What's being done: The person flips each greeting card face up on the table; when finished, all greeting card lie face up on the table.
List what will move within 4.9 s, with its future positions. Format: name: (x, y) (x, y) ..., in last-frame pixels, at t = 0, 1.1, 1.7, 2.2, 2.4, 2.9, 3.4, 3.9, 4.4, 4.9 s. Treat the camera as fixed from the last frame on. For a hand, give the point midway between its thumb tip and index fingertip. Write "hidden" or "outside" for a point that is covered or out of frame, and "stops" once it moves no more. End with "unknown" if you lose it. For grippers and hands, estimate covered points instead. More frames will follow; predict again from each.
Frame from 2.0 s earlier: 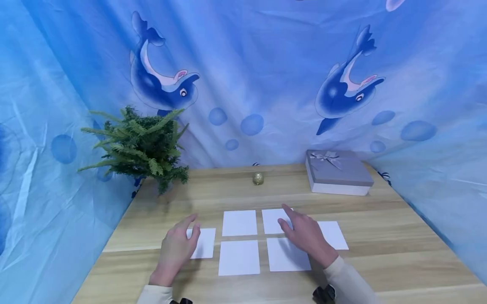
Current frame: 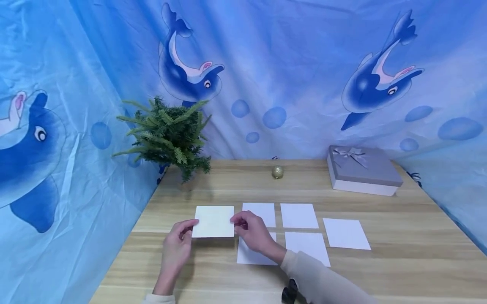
white greeting card with black calligraphy: (214, 221) (215, 234) (210, 232) stops
left hand: (187, 229) (216, 253) (214, 251) (233, 218) (236, 213) (236, 210) (234, 208) (233, 207) (235, 210) (237, 214)
right hand: (228, 228) (229, 230) (263, 209) (275, 214) (275, 216) (275, 210) (272, 209) (273, 207) (275, 212) (274, 213)

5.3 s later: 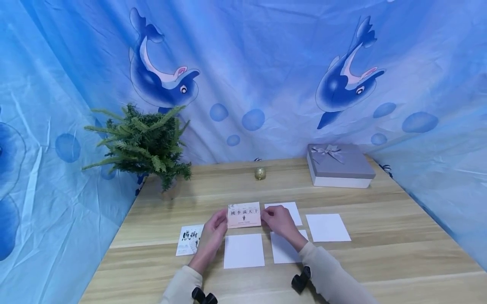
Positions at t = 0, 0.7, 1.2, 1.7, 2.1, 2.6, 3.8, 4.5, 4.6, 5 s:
pink greeting card: (244, 251) (244, 251) (244, 251) (243, 251) (242, 248) (241, 236) (243, 249) (242, 251) stops
left hand: (221, 218) (221, 219) (212, 234) (218, 248) (217, 243) (210, 240) (219, 244) (223, 246) stops
right hand: (257, 216) (258, 217) (258, 234) (259, 245) (260, 240) (258, 237) (257, 245) stops

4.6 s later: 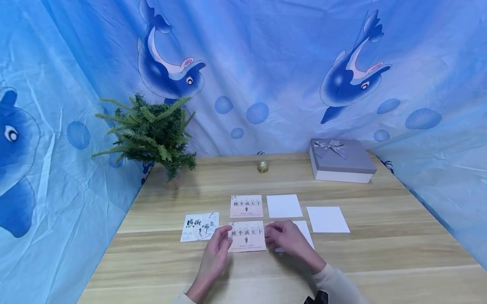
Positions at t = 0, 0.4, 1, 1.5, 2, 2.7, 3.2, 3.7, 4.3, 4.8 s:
pink greeting card: (247, 236) (247, 237) (258, 229) stops
left hand: (226, 235) (227, 235) (226, 234) (238, 220) (259, 217) (265, 216) (266, 215) (262, 213) (264, 210) (266, 212)
right hand: (260, 233) (261, 235) (266, 228) (301, 218) (309, 213) (298, 211) (300, 210) (301, 208) (301, 206) (304, 204)

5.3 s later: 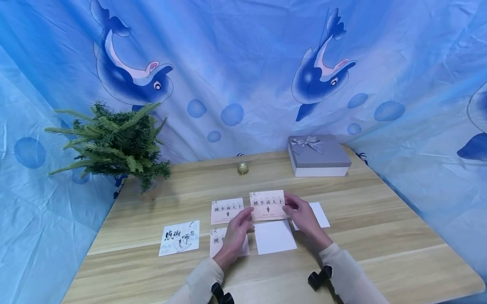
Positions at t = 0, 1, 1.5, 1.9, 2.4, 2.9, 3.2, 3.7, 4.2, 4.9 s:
white greeting card with black calligraphy: (275, 237) (275, 237) (275, 237) (275, 237) (275, 237) (275, 237) (275, 237) (274, 235) (274, 227) (277, 232)
left hand: (248, 217) (249, 216) (249, 216) (249, 216) (249, 216) (249, 235) (255, 245) (251, 244) (245, 240) (246, 238)
right hand: (280, 202) (278, 202) (277, 203) (277, 203) (278, 203) (291, 225) (292, 233) (291, 232) (289, 230) (293, 224)

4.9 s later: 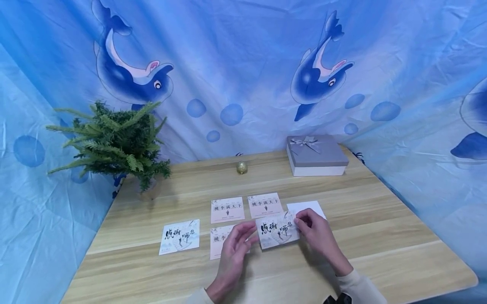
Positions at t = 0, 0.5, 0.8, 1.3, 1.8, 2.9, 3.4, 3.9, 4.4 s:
left hand: (247, 236) (252, 233) (253, 234) (251, 229) (250, 228) (284, 219) (289, 223) (290, 228) (284, 224)
right hand: (293, 222) (288, 227) (288, 228) (286, 232) (286, 233) (318, 213) (318, 213) (320, 211) (324, 208)

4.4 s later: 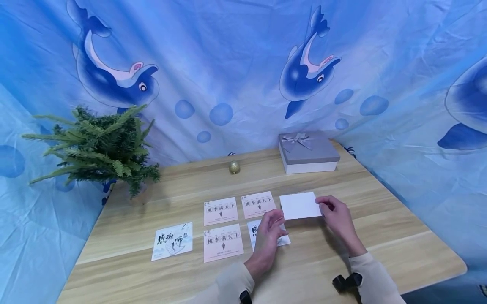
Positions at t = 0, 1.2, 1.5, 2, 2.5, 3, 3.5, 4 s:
left hand: (278, 222) (277, 219) (269, 221) (193, 218) (148, 235) stops
right hand: (317, 204) (317, 200) (313, 199) (311, 198) (311, 202) (311, 202) (311, 202) (310, 197)

